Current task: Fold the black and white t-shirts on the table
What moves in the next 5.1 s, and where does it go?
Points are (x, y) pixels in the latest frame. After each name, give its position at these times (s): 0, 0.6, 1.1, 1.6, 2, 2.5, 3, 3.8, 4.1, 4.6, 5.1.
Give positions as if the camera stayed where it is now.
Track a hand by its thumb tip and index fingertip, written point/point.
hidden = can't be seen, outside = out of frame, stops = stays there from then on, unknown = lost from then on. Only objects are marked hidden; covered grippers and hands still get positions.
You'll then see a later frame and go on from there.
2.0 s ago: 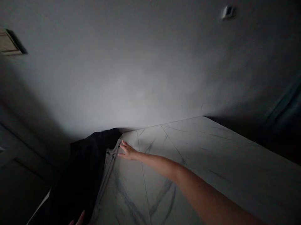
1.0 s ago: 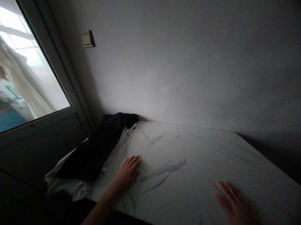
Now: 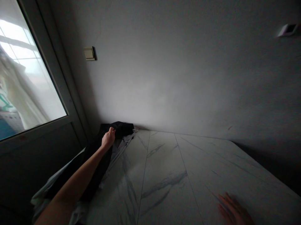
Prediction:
black t-shirt: (92, 164) (123, 187) (127, 194) (161, 139) (179, 103) (230, 129) (179, 153) (167, 159) (168, 158) (169, 171) (171, 185)
left hand: (115, 131)/(115, 132) (170, 210)/(166, 223) unknown
right hand: (219, 206)/(217, 199) (145, 154)/(147, 154) (148, 144)/(152, 147) (196, 77)/(201, 80) (240, 54)/(244, 60) outside/(285, 125) unknown

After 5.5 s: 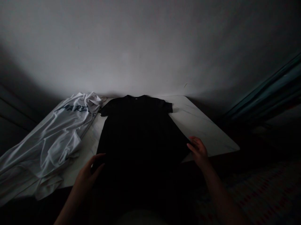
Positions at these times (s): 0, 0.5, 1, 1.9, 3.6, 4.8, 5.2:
black t-shirt: (140, 137) (140, 138) (139, 137) (139, 130) (139, 131) (135, 129) (139, 128)
left hand: (104, 164)/(104, 156) (102, 172)/(103, 163) (107, 161)/(110, 154) (119, 118)/(120, 116) (104, 108)/(102, 109) unknown
right hand: (187, 143)/(189, 138) (186, 149)/(189, 146) (175, 147)/(174, 141) (155, 113)/(155, 110) (132, 109)/(130, 110) (132, 108)/(132, 104) (172, 104)/(175, 105)

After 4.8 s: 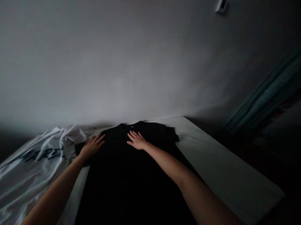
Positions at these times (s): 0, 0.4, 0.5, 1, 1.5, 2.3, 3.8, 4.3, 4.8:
black t-shirt: (134, 172) (139, 168) (141, 167) (139, 163) (137, 163) (143, 180) (146, 189) (141, 180) (138, 164)
right hand: (128, 140)/(128, 134) (175, 129)/(179, 130) (175, 133)/(178, 134) (174, 133)/(175, 134) (177, 129)/(177, 129) (165, 134)/(168, 130) (154, 158)/(153, 149) (137, 145)/(135, 138) (143, 128)/(144, 124)

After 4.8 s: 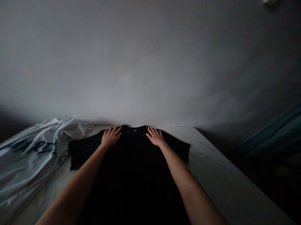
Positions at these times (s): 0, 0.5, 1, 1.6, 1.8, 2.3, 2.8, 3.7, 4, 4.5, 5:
black t-shirt: (134, 175) (132, 173) (132, 179) (130, 191) (131, 192) (132, 194) (126, 205) outside outside (146, 214) (141, 181)
left hand: (121, 134)/(121, 128) (126, 135)/(130, 131) (112, 137)/(112, 130) (76, 152)/(65, 151) (78, 151)/(71, 149) (84, 152)/(79, 149) (86, 164)/(81, 157) outside outside (104, 166)/(108, 163) (117, 128)/(118, 127)
right hand: (146, 134)/(147, 128) (137, 132)/(136, 128) (150, 135)/(152, 129) (93, 155)/(95, 145) (88, 159)/(92, 147) (90, 158)/(94, 143) (93, 139)/(88, 142) (132, 135)/(123, 136) (134, 135)/(126, 136) (136, 139)/(128, 140) (138, 145)/(130, 143)

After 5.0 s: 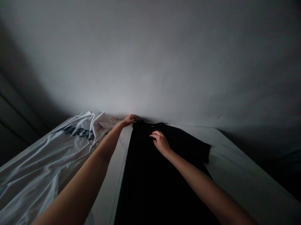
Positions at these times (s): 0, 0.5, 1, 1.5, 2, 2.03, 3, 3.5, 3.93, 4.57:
black t-shirt: (158, 172) (158, 171) (159, 176) (161, 180) (168, 187) (168, 188) outside outside (174, 201) (166, 197)
left hand: (136, 122)/(137, 121) (139, 124)/(140, 123) (141, 131)/(144, 128) (145, 132)/(144, 125) (138, 156)/(142, 146) (137, 160)/(142, 149) outside outside (131, 157)/(135, 152) (139, 144)/(141, 137)
right hand: (155, 139)/(148, 137) (157, 142)/(151, 139) (150, 136)/(156, 131) (151, 145)/(152, 137) (133, 184)/(132, 165) (133, 190)/(132, 169) outside outside (146, 170)/(152, 171) (129, 178)/(135, 160)

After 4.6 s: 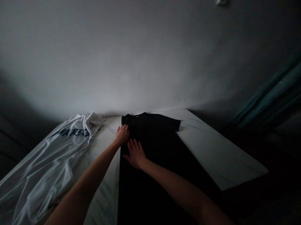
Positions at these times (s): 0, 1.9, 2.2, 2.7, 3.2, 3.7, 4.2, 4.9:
black t-shirt: (153, 159) (145, 156) (144, 151) (143, 152) (146, 160) (150, 164) (151, 167) (148, 164)
left hand: (128, 131)/(129, 126) (138, 119)/(134, 117) (148, 113)/(145, 112) (150, 115)/(149, 112) (165, 140)/(164, 134) (180, 182)/(184, 169) (180, 193)/(188, 182) outside
right hand: (124, 154)/(127, 142) (163, 165)/(162, 163) (152, 127)/(152, 123) (149, 134)/(151, 126) (162, 174)/(160, 158) (192, 214)/(187, 191) outside/(188, 221) (190, 199)/(178, 200)

